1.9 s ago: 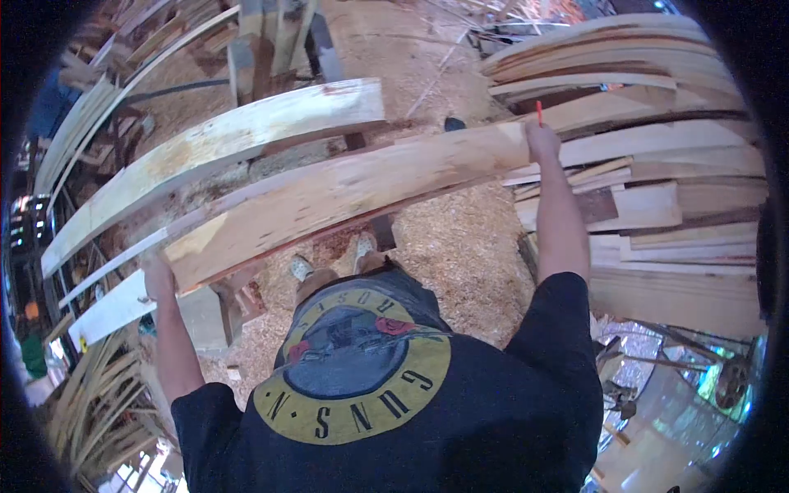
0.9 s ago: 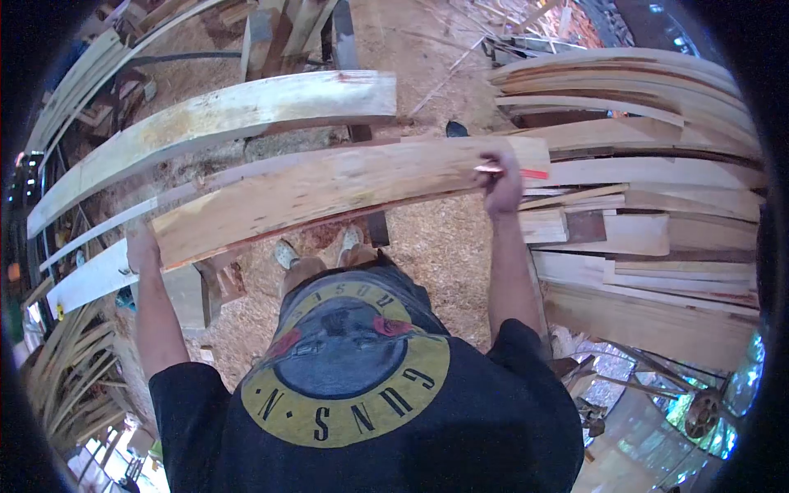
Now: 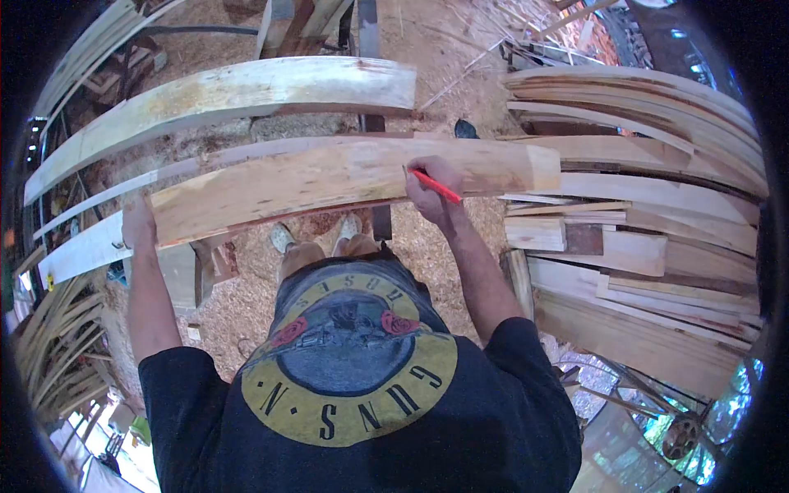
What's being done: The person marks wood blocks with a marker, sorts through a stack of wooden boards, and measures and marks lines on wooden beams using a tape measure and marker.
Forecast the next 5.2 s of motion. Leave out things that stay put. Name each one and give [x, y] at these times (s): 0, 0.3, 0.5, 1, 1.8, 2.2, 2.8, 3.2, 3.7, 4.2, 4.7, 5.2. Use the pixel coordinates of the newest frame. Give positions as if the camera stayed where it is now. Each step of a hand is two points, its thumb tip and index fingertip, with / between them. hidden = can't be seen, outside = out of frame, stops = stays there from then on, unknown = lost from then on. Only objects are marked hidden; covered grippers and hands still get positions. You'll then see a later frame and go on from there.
red carpenter's pencil: [435, 186] [445, 183] [446, 179] [450, 178] [451, 181] [471, 177] [495, 226] [486, 236] [480, 207] [486, 201] [456, 229] [489, 240]
pale wooden plank with dark flecks: [345, 175] [347, 174] [346, 173] [347, 174] [348, 170] [348, 171] [348, 168] [337, 151] [334, 139] [292, 129] [284, 79] [282, 79]
wooden plank with a red-orange face: hidden hidden hidden hidden hidden hidden hidden [390, 189] [390, 189] [390, 189] [390, 189] [320, 181]
left hand: [140, 194]/[133, 204] [141, 193]/[134, 204] [140, 193]/[134, 206] [141, 193]/[132, 206] [140, 192]/[131, 203] [139, 194]/[128, 203] [312, 213]/[320, 144] [297, 198]/[304, 144] [292, 194]/[291, 145] [246, 171]/[247, 120] [219, 114]/[227, 68] [281, 195]/[276, 142]
right hand: [413, 176]/[413, 169] [417, 173]/[419, 167] [417, 172]/[419, 168] [425, 172]/[427, 170] [424, 171]/[426, 166] [441, 162]/[443, 158] [470, 211]/[468, 206] [463, 220]/[461, 217] [458, 206]/[453, 203] [470, 206]/[464, 201] [441, 235]/[437, 227] [470, 241]/[467, 239]

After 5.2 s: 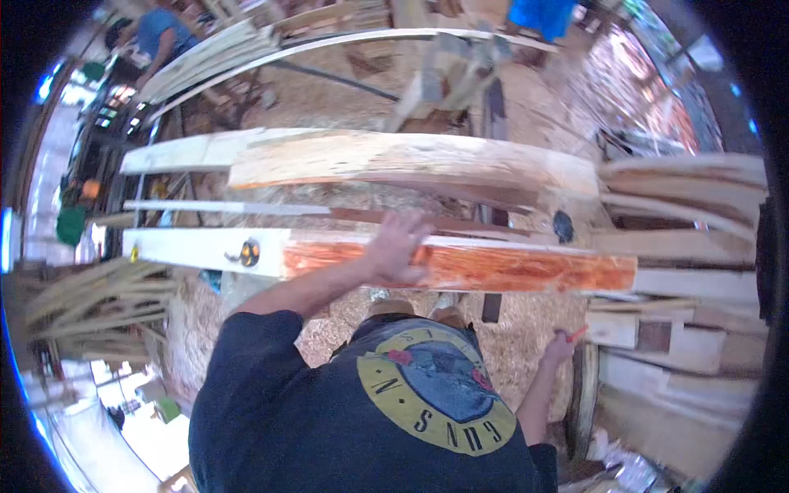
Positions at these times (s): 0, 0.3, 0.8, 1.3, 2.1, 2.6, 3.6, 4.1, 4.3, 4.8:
red carpenter's pencil: [576, 334] [620, 322] [642, 293] [655, 283] [655, 276] [640, 259] [552, 290] [560, 291] stops
wooden plank with a red-orange face: [456, 265] [442, 267] [455, 265] [457, 270] [469, 274] [474, 272] [483, 272] stops
left hand: [424, 270]/[428, 224] [416, 296]/[414, 239] [287, 259]/[269, 259] [269, 263]/[267, 267] [258, 246]/[264, 243] [280, 233]/[258, 243] [295, 241]/[276, 249] [287, 240]/[273, 251] [290, 240]/[276, 251] [293, 240]/[274, 251]
right hand: [560, 333]/[557, 331] [613, 316]/[607, 313] [628, 292]/[629, 290] [642, 281]/[637, 289] [644, 269]/[637, 273] [628, 262]/[627, 270] [539, 283]/[542, 279] stops

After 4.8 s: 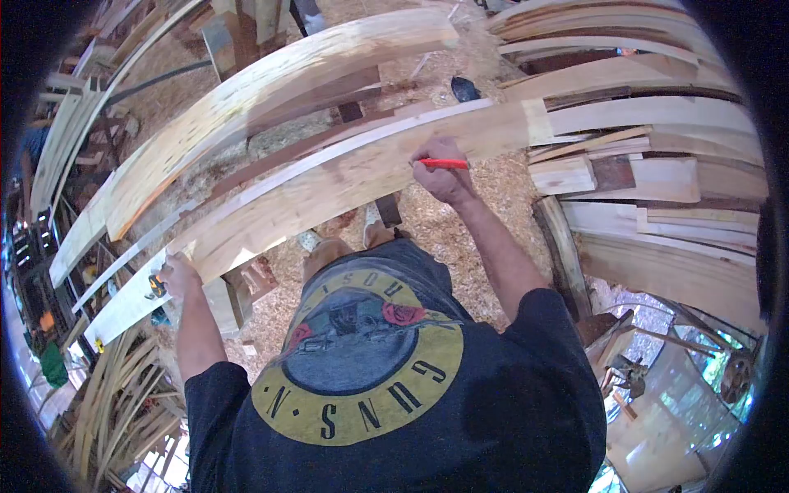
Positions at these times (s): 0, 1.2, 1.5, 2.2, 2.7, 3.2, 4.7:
red carpenter's pencil: [443, 163] [527, 154] [564, 126] [569, 129] [572, 150] [571, 176] [571, 142]
wooden plank with a red-orange face: [355, 179] [357, 171] [373, 169] [344, 170] [357, 181] [370, 196] [344, 177]
left hand: [169, 254]/[166, 272] [174, 253]/[169, 268] [169, 251]/[168, 267] [143, 277]/[150, 270] [155, 288]/[165, 286] [167, 305]/[174, 293] [153, 272]/[159, 285]
right hand: [419, 160]/[420, 157] [518, 127]/[515, 122] [557, 112]/[563, 111] [554, 105]/[560, 105] [554, 127]/[558, 117] [556, 151]/[560, 137] [550, 111]/[555, 110]

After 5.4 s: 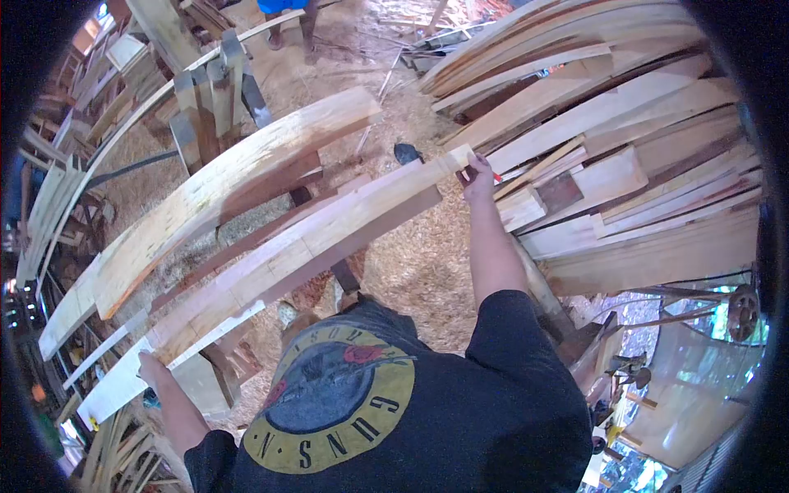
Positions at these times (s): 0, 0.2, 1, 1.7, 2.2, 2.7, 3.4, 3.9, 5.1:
wooden plank with a red-orange face: [306, 250] [306, 249] [302, 252] [289, 266] [287, 266] [294, 262] [301, 255] stops

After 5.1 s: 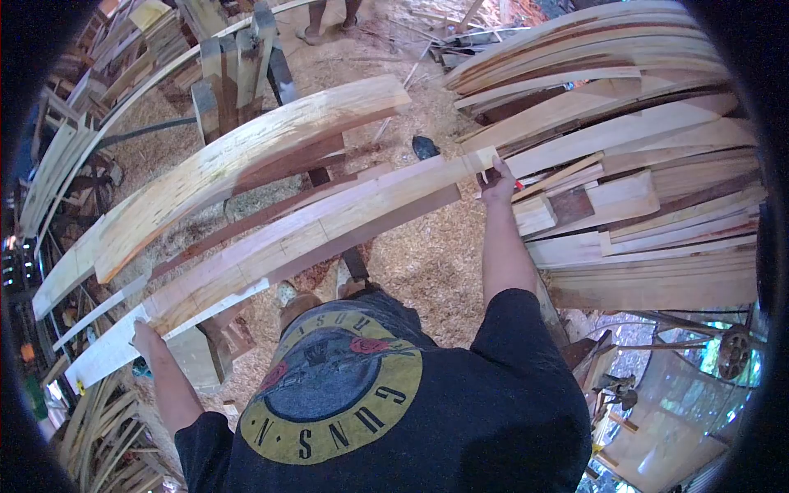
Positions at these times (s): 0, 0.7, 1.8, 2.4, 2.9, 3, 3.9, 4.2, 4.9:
red carpenter's pencil: [518, 186] [517, 187] [518, 186] [515, 186] [509, 169] [507, 164] [494, 129] [464, 107] [405, 71]
pale wooden plank with dark flecks: [229, 155] [229, 155] [229, 155] [229, 155] [229, 155] [229, 155] [229, 155] [229, 155] [227, 174]
wooden plank with a red-orange face: [314, 233] [315, 232] [314, 232] [308, 237] [289, 251] [284, 254] [293, 263] stops
left hand: [136, 320]/[146, 330] [138, 318]/[146, 330] [137, 320]/[142, 333] [148, 322]/[141, 327] [137, 320]/[138, 324] [138, 323]/[138, 327] [107, 304]/[103, 306] [103, 267]/[96, 271] [102, 250]/[99, 253]
right hand: [495, 160]/[500, 157] [495, 160]/[499, 158] [496, 159]/[499, 157] [496, 161]/[494, 156] [495, 155]/[492, 153] [493, 158]/[491, 159] [473, 118]/[479, 116] [422, 84]/[426, 83] [387, 75]/[404, 79]

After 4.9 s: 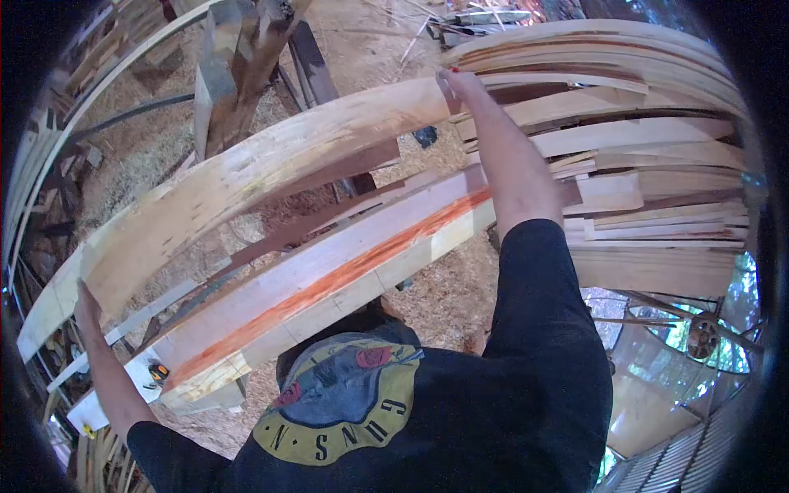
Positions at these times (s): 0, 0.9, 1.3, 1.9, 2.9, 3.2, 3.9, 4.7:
red carpenter's pencil: [455, 71] [541, 147] hidden hidden [531, 168] [521, 170] [519, 176] [512, 182]
pale wooden plank with dark flecks: [240, 175] [318, 222] [327, 233] [340, 241] [342, 246] [333, 256] [316, 266] [310, 274]
wooden plank with a red-orange face: [330, 299] [330, 299] [330, 299] [330, 299] [363, 273] [353, 284] [332, 297] [326, 306]
left hand: [87, 283]/[83, 285] [106, 347]/[111, 341] [111, 354]/[117, 351] [126, 365]/[126, 364] [137, 370]/[136, 370] [144, 374]/[148, 382] [144, 374]/[147, 387] [141, 383]/[145, 391]
right hand: [437, 73]/[450, 78] [523, 130]/[516, 137] [514, 147]/[512, 154] [518, 162]/[516, 165] [520, 164]/[525, 165] [516, 164]/[525, 164] [512, 174]/[523, 171] [504, 177]/[515, 177]

